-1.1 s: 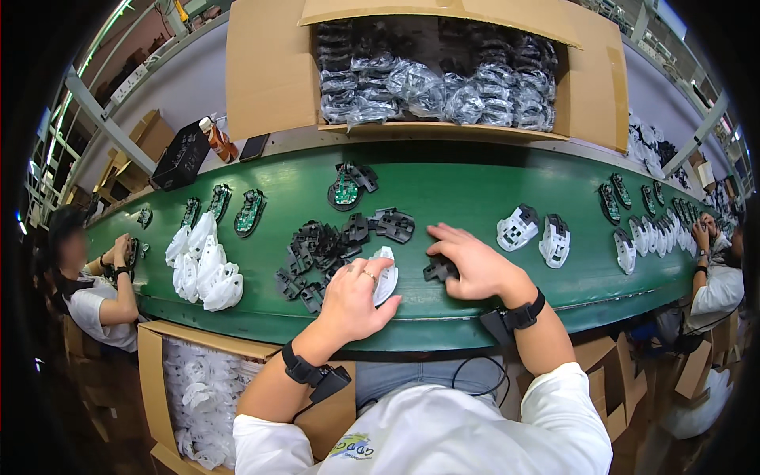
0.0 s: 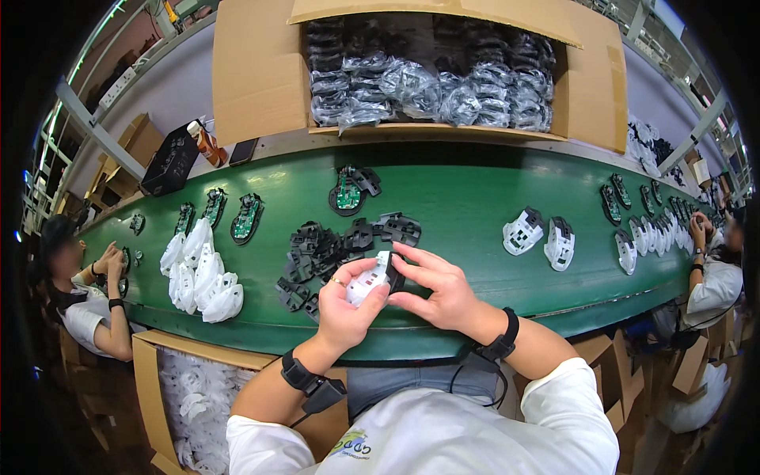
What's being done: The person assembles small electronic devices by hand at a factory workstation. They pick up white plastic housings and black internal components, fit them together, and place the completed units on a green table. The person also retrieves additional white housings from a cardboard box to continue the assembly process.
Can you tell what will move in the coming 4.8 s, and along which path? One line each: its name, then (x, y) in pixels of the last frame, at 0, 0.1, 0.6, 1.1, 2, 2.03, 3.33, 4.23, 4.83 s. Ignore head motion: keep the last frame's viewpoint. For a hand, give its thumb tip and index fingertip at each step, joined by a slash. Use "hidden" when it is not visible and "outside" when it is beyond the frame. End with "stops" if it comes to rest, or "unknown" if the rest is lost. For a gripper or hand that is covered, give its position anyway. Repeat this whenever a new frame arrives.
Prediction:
white plastic mouse housing: (369, 280) (376, 283) (392, 284) (391, 290) (397, 271) (412, 257) (525, 245) stops
black plastic button piece: (394, 272) (404, 275) (417, 278) (414, 278) (410, 263) (427, 236) (523, 221) stops
white plastic mouse housing: hidden hidden hidden hidden hidden hidden (232, 318) (384, 301) (376, 315)
black plastic button piece: hidden hidden hidden hidden hidden hidden (450, 247) (412, 288) (387, 304)
left hand: (384, 289)/(371, 260) (393, 296)/(376, 262) (388, 294)/(369, 250) (401, 308)/(376, 252) (376, 277)/(364, 241) (370, 276)/(354, 228) (233, 332)/(225, 316) (397, 316)/(377, 283) (373, 297)/(373, 295)
right hand: (394, 302)/(395, 256) (394, 303)/(392, 261) (403, 305)/(389, 254) (394, 306)/(394, 275) (432, 259)/(428, 252) (444, 242)/(439, 239) (450, 265)/(449, 228) (392, 319)/(385, 278) (394, 314)/(390, 302)

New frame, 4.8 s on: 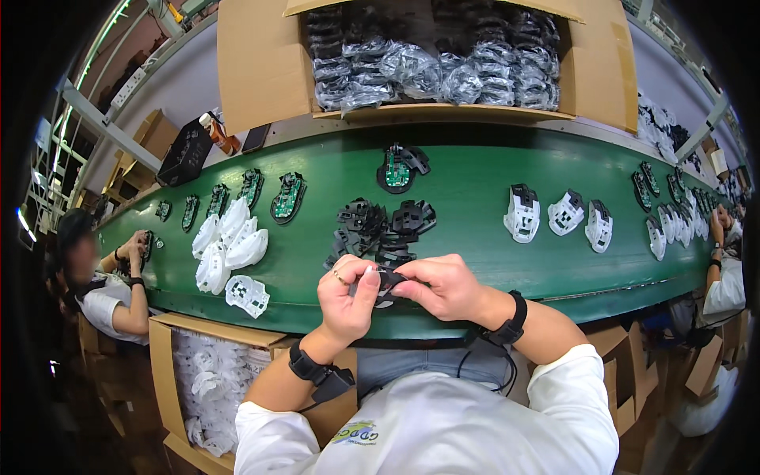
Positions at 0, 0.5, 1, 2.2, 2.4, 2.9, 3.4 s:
white plastic mouse housing: (378, 291) (505, 219) stops
black plastic button piece: (389, 280) (504, 194) stops
white plastic mouse housing: (247, 294) (244, 294) (300, 249) (355, 278) (353, 275) (364, 284) (358, 289)
black plastic button piece: (413, 217) (413, 217) (414, 214) (371, 273) (372, 269) (389, 278) (373, 281)
left hand: (378, 274)/(379, 273) (262, 321)/(251, 287) (305, 234)/(294, 224) (344, 248)/(364, 243) (357, 259)/(362, 233) (405, 297)/(367, 238) (361, 269)/(362, 265)
right hand: (398, 291)/(395, 279) (424, 226)/(424, 197) (442, 213)/(425, 206) (373, 293)/(370, 246) (372, 303)/(366, 235) (379, 304)/(380, 270) (378, 287)/(376, 273)

